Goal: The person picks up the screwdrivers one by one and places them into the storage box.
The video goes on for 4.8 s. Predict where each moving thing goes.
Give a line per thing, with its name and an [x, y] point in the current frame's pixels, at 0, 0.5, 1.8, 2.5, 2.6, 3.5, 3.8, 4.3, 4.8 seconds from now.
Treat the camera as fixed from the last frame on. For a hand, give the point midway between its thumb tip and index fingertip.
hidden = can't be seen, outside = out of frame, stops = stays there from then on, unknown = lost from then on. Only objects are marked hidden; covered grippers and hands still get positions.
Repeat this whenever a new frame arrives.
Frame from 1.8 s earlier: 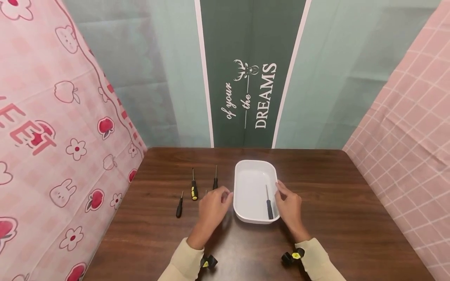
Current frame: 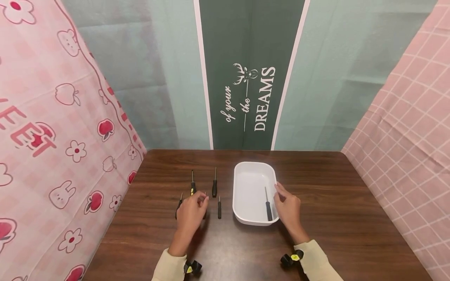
left hand: [210, 200] [206, 201] [184, 201] [181, 210] stops

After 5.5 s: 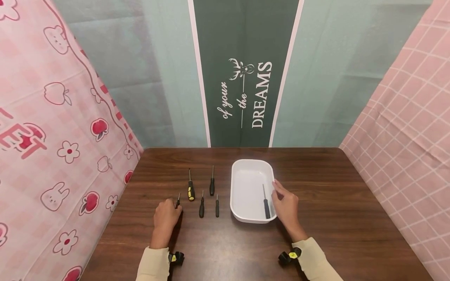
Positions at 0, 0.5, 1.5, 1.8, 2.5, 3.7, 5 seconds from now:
small black-handled screwdriver: [177, 204] [177, 203] [181, 201] [182, 201] [188, 199] [201, 197] [218, 191]
left hand: [179, 211] [179, 211] [183, 210] [184, 209] [192, 207] [204, 205] [220, 199]

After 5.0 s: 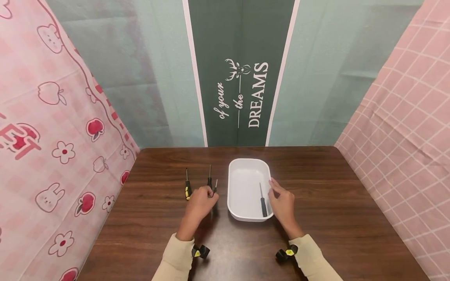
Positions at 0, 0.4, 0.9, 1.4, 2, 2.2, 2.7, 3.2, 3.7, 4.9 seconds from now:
small black-handled screwdriver: [214, 190] [217, 189] [222, 188] [227, 187] [233, 188] [236, 188] [241, 186] [243, 186] [248, 188] [253, 196]
left hand: [217, 199] [221, 198] [226, 195] [230, 194] [237, 195] [239, 196] [246, 194] [247, 193] [252, 196] [258, 203]

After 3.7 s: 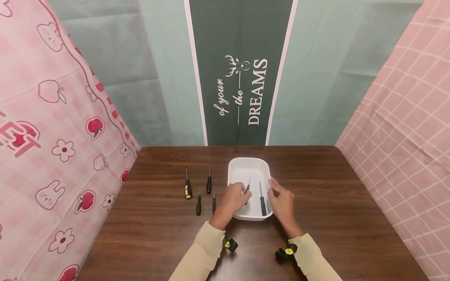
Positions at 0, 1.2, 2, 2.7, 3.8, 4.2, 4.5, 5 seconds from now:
small black-handled screwdriver: [247, 188] [253, 196] [255, 197] [259, 204] stops
left hand: [252, 196] [258, 203] [260, 203] [260, 203] [262, 205] [262, 204] [262, 200] [262, 191]

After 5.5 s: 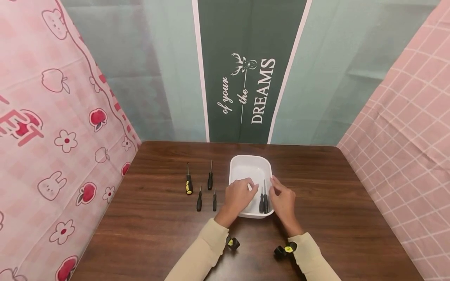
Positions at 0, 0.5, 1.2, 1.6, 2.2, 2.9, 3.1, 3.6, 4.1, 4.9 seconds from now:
left hand: [260, 188] [256, 185] [248, 183] [243, 183] [227, 182] [205, 181] [202, 182] [194, 183] [190, 183] [187, 187]

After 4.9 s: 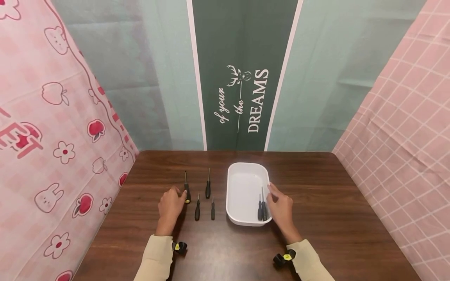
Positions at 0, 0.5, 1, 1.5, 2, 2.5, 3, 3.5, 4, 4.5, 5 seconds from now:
yellow and black screwdriver: [187, 190] [189, 188] [189, 189] [190, 188] [190, 188] [191, 189] [189, 189] [187, 190] [189, 189] [194, 190] [198, 189]
left hand: [185, 195] [188, 196] [190, 197] [191, 198] [192, 197] [192, 198] [191, 199] [190, 198] [190, 195] [194, 194] [198, 194]

